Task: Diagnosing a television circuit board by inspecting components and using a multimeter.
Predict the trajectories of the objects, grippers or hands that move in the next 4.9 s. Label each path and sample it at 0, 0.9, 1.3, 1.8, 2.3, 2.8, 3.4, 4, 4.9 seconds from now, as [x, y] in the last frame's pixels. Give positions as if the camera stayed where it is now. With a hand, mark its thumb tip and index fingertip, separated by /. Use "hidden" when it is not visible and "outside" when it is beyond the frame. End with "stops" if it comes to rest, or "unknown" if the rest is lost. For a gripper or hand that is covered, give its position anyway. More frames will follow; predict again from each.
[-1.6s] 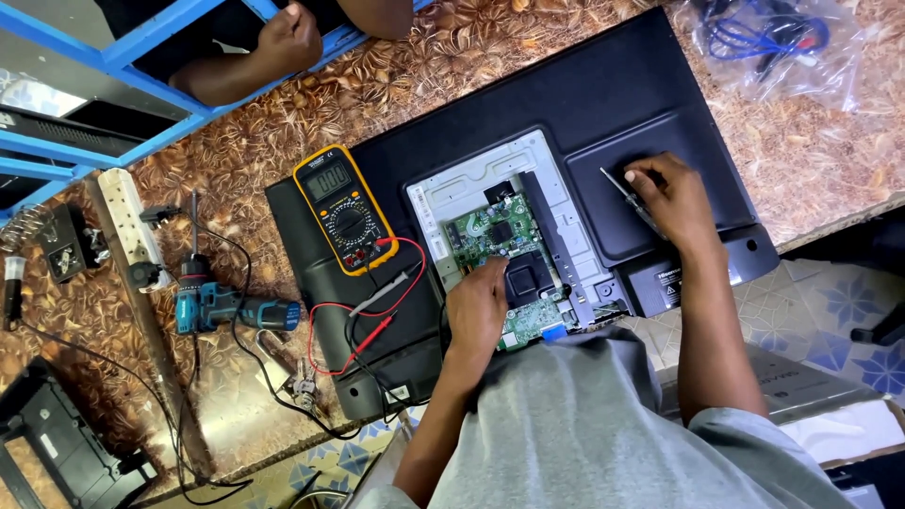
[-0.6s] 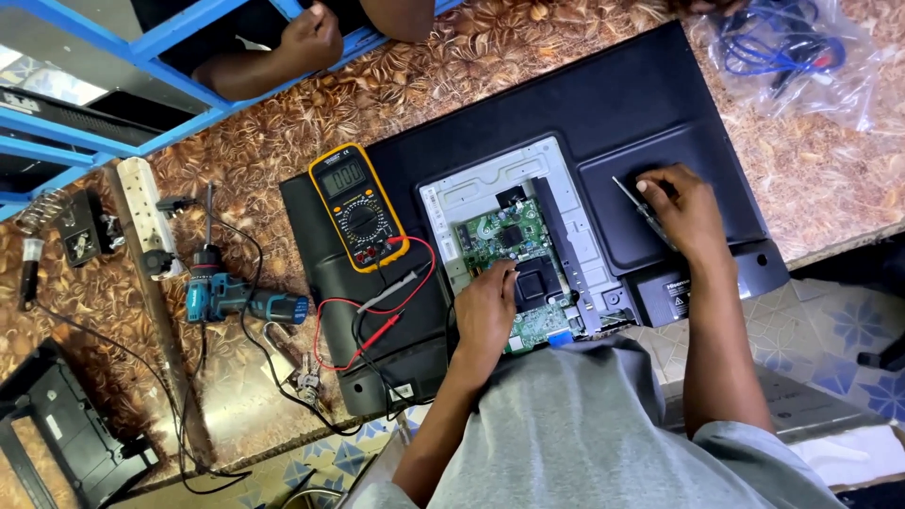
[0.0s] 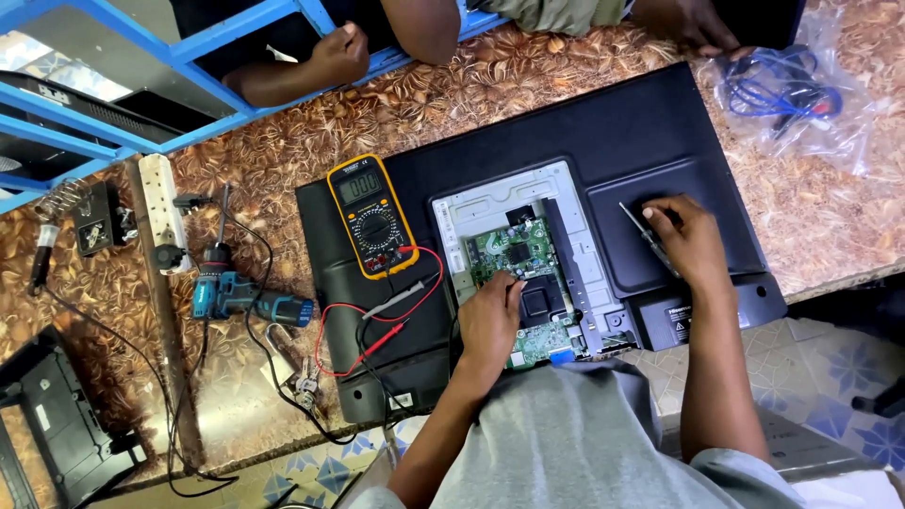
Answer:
left hand: [520, 283]/[513, 292] [520, 283]/[514, 285] [542, 291]/[522, 261] [528, 300]/[521, 262] [524, 305]/[520, 260] stops

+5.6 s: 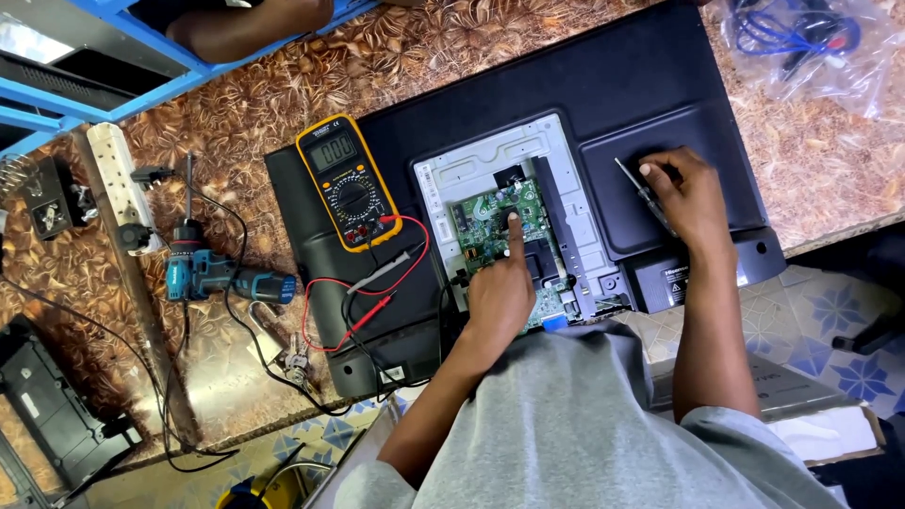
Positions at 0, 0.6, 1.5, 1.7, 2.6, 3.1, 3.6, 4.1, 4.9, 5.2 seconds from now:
left hand: [521, 274]/[511, 221] [521, 273]/[513, 220] [539, 251]/[554, 251] [541, 253]/[555, 252] [539, 252]/[553, 252] [537, 250]/[552, 249] [540, 251]/[549, 251] [535, 252]/[542, 249] stops

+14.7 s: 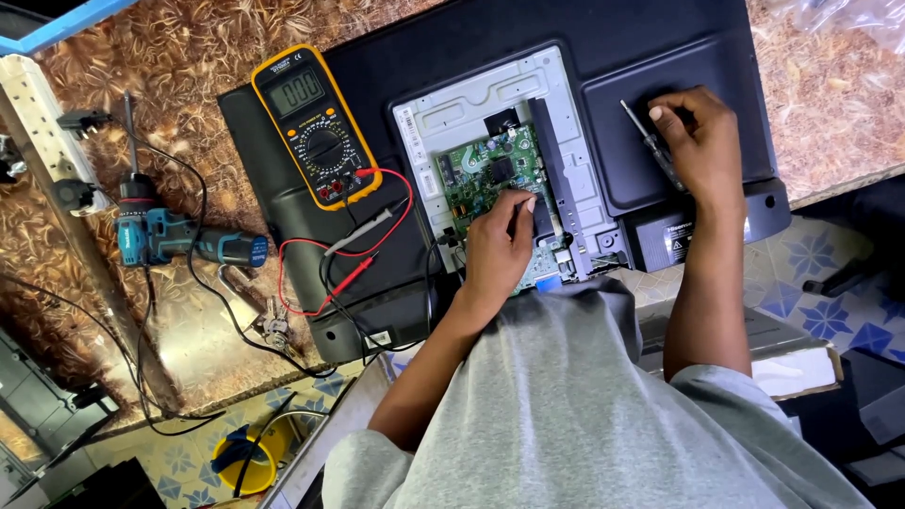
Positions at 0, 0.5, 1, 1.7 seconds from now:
left hand: [529, 206]/[534, 201] [529, 207]/[534, 201] [533, 218]/[544, 213] [556, 313]/[543, 235]

